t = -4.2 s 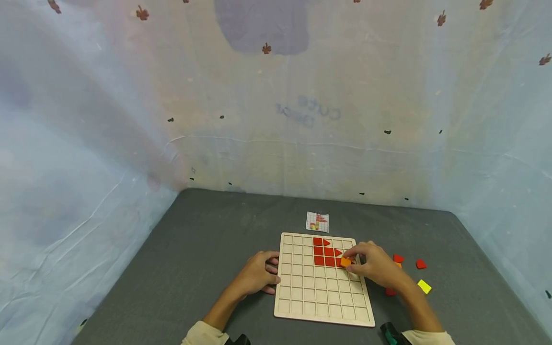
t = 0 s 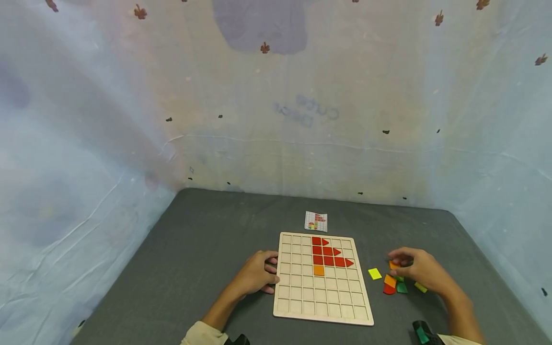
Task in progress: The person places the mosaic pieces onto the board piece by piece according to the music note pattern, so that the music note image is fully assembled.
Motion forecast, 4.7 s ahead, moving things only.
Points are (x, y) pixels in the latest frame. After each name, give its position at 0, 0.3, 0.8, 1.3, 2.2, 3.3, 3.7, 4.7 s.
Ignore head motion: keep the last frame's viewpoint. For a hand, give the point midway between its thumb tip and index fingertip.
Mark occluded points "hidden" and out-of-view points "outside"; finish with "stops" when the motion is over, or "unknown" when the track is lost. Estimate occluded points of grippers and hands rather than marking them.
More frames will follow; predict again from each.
light green square tile: (400, 278) (397, 274) (398, 273) (399, 272) (383, 261) (346, 267) (339, 270) (326, 278)
right hand: (386, 266) (392, 270) (396, 271) (399, 274) (383, 266) (345, 272) (338, 274) (324, 282)

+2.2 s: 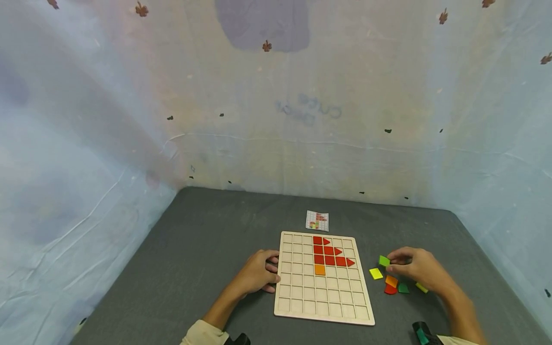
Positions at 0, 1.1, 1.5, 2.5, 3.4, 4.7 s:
light green square tile: (385, 262) (348, 267) (340, 269) (327, 277) (321, 281) (320, 282)
right hand: (385, 266) (346, 272) (339, 274) (325, 282) (322, 284) (329, 277)

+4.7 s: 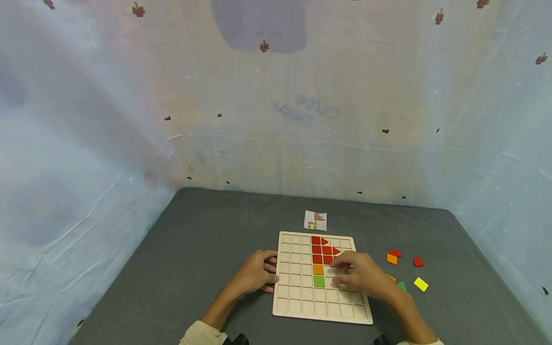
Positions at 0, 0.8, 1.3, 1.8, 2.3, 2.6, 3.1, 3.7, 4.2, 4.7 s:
orange square tile: (392, 259) (392, 259) (392, 259) (392, 258) (392, 261) (393, 263) (391, 261) (376, 260) (361, 262) (347, 267)
right hand: (328, 276) (364, 259) (380, 259) (387, 261) (388, 262) (391, 265) (389, 264) (373, 263) (357, 265) (342, 270)

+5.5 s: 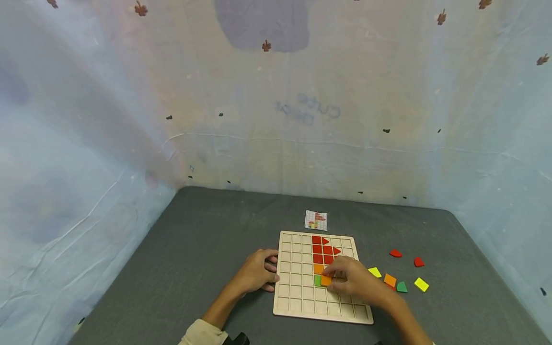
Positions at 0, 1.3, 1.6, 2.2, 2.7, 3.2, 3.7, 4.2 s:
orange square tile: (326, 281) (320, 293) stops
right hand: (321, 283) (316, 293) (318, 290) (335, 269) (359, 256) (379, 250) (389, 252) (387, 257)

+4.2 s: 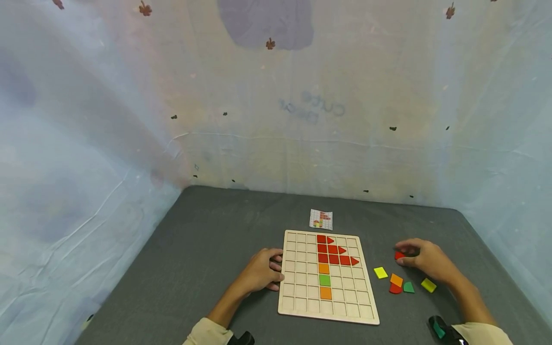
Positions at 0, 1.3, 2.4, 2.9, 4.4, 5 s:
red quarter-circle tile: (400, 256) (381, 266) (342, 287) (329, 295) (326, 306) (326, 306)
right hand: (393, 257) (373, 269) (334, 291) (321, 301) (320, 304) (339, 287)

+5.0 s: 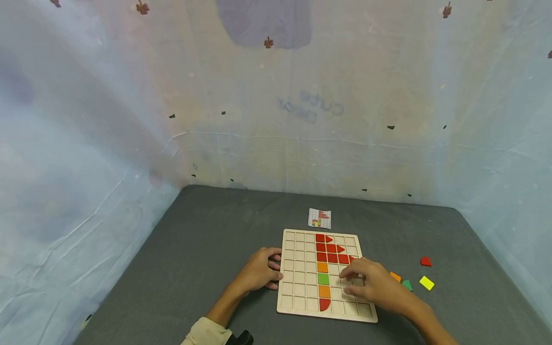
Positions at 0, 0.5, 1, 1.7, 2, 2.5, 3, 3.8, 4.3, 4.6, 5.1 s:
yellow square tile: (379, 271) (379, 271) (379, 271) (379, 272) (379, 272) (369, 273) (353, 277) (328, 288) (318, 295) (315, 297) (312, 302)
right hand: (338, 286) (352, 275) (365, 270) (376, 276) (375, 276) (364, 277) (349, 281) (324, 292) (314, 301) (309, 304) (309, 307)

